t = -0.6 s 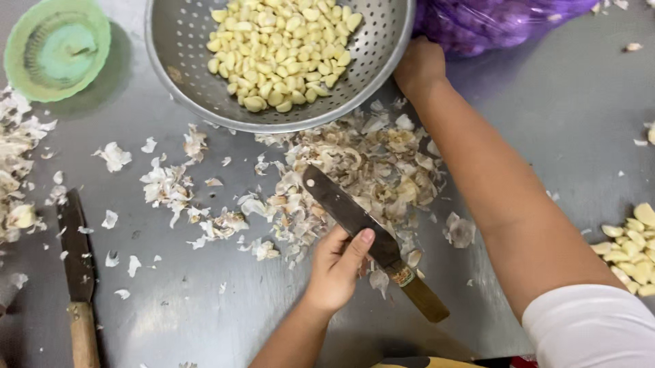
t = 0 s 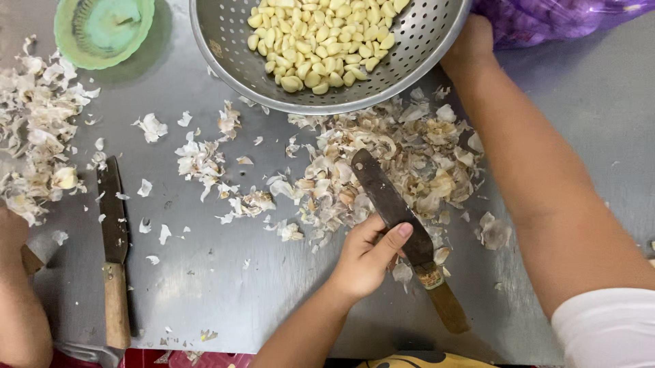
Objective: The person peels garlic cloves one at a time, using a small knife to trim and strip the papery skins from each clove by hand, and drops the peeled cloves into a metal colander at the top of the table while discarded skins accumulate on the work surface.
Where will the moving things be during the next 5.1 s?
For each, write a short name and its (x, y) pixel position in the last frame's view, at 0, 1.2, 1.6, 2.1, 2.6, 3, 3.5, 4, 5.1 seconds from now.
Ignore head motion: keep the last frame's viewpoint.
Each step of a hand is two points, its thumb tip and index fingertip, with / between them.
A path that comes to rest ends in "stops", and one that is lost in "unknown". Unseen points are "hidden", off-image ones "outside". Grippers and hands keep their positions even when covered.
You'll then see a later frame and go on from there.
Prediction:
knife with dark blade and banded wooden handle: (411, 237) (410, 226) (412, 226) (400, 236) (422, 193) (408, 231) (410, 226) (423, 211) (416, 217)
peeled garlic clove: hidden (528, 160) (420, 48) hidden hidden hidden hidden hidden hidden
left hand: (405, 228)/(409, 230) (403, 215)/(410, 216) (409, 217)/(409, 230) (398, 223)/(388, 238) (380, 204)/(397, 200) (385, 214)/(387, 193) (387, 217)/(386, 204) (389, 211)/(395, 196) (388, 212)/(383, 196)

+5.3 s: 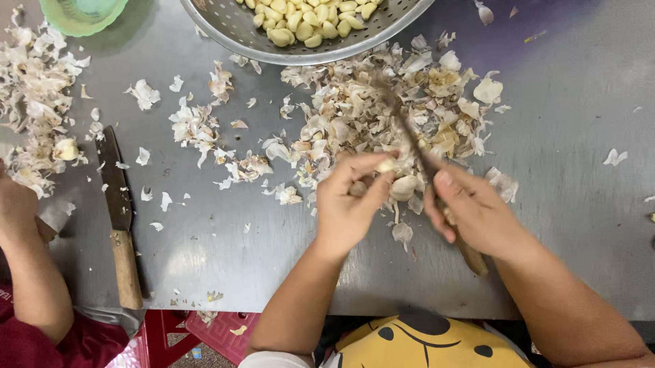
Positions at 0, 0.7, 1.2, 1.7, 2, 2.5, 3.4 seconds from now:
knife with dark blade and banded wooden handle: (430, 176) (435, 165) (443, 159) (419, 183) (448, 165) (450, 175) (440, 160)
garlic clove: (386, 165) (384, 161) (387, 161) (392, 166) (396, 181) (389, 163) (391, 166)
left hand: (388, 175)/(384, 157) (386, 175)/(381, 156) (388, 172)/(380, 152) (394, 173)/(390, 163) (384, 176)/(395, 166) (378, 163)/(387, 154) (380, 167)/(394, 152)
right hand: (446, 171)/(422, 164) (443, 176)/(424, 139) (451, 170)/(431, 136) (429, 195)/(409, 161) (465, 160)/(437, 184) (435, 185)/(434, 132) (442, 177)/(443, 129)

